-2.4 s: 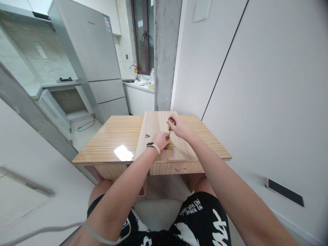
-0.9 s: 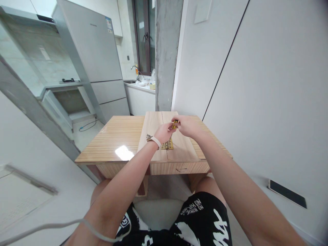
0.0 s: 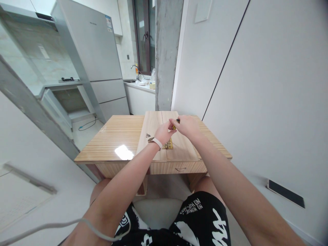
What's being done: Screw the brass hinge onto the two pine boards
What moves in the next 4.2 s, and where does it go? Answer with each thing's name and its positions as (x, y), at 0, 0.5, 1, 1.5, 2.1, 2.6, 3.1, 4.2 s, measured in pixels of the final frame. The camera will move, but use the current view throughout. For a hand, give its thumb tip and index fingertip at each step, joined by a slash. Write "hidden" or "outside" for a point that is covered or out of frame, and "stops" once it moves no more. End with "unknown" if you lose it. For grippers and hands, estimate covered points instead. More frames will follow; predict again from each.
right hand: (171, 120)/(177, 123) (173, 122)/(169, 120) (176, 121)/(180, 122) (177, 118)/(183, 122) (177, 124)/(174, 124) (175, 122)/(179, 124) (176, 118)/(181, 122) (178, 125)/(176, 124)

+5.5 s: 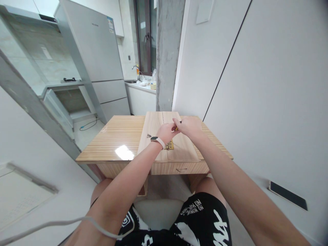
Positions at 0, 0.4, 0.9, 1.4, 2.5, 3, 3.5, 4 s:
left hand: (180, 131)/(177, 131) (180, 131)/(179, 129) (179, 132)/(179, 129) (180, 132)/(179, 129) (177, 131)/(177, 132) (179, 131)/(179, 129) (162, 126)/(162, 125) (150, 136)/(148, 133)
right hand: (175, 119)/(183, 126) (180, 125)/(177, 125) (179, 124)/(177, 124) (178, 125)/(179, 124) (175, 126)/(178, 124) (179, 124)/(177, 124) (178, 123)/(177, 123) (175, 125)/(176, 124)

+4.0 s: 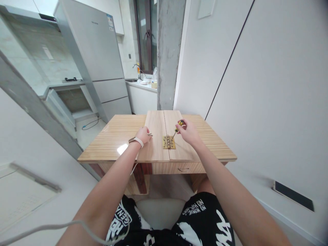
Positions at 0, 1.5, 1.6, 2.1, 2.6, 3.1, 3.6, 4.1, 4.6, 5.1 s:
yellow and black screwdriver: (178, 128) (181, 132) (178, 132) (172, 128) (170, 127) (169, 126) (168, 126) (166, 127) (165, 128) (167, 127)
small metal screw: (150, 135) (168, 140) (168, 140) (166, 139) (166, 139) (166, 140) (165, 141) (165, 141) (165, 141) hidden
left hand: (151, 136)/(149, 133) (165, 141)/(169, 142) (165, 142)/(169, 140) (165, 143)/(168, 137) (165, 143)/(168, 137) (165, 143)/(168, 138) (166, 139)/(167, 133) (168, 134)/(166, 132) (167, 134)/(167, 132) (168, 135)/(169, 131)
right hand: (177, 125)/(178, 124) (181, 130)/(182, 127) (178, 129)/(179, 126) (171, 127)/(171, 124) (171, 126)/(168, 121) (170, 124)/(166, 121) (166, 124)/(167, 122) (163, 125)/(164, 121) (164, 125)/(161, 123) (163, 124)/(166, 122)

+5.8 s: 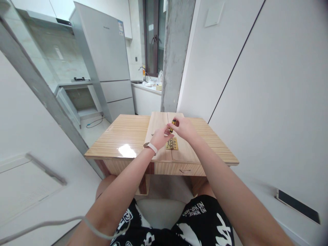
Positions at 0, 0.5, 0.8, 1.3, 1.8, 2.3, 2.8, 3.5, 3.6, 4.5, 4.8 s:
left hand: (173, 136)/(172, 129) (172, 135)/(173, 131) (171, 135)/(173, 131) (171, 135)/(171, 133) (171, 135)/(173, 128) (171, 136)/(171, 133) (170, 135)/(172, 132) (169, 137)/(169, 136) (169, 137)/(169, 135) (170, 138)/(171, 138) (171, 139)/(171, 139)
right hand: (169, 124)/(172, 125) (169, 125)/(166, 122) (170, 126)/(167, 124) (166, 125)/(169, 125) (170, 126)/(166, 124) (167, 125)/(169, 125) (169, 127)/(164, 123) (168, 128)/(164, 123) (168, 128)/(163, 123) (168, 129)/(164, 121) (169, 127)/(165, 122)

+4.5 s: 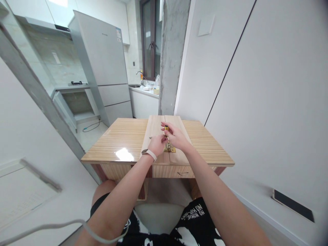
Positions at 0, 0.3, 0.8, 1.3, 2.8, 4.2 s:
left hand: (167, 141)/(168, 141) (168, 141)/(169, 141) (168, 141)/(168, 140) (169, 141)/(167, 141) (169, 140)/(169, 134) (169, 139)/(167, 133)

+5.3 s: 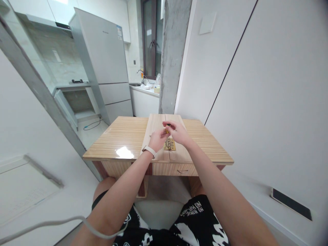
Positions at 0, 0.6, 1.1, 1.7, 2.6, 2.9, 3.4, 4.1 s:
right hand: (166, 127)/(162, 124) (166, 128)/(162, 125) (163, 128)/(163, 125) (164, 127)/(165, 126) (166, 128)/(165, 125) (165, 127)/(168, 126) (163, 127)/(169, 126) (165, 126)/(161, 124)

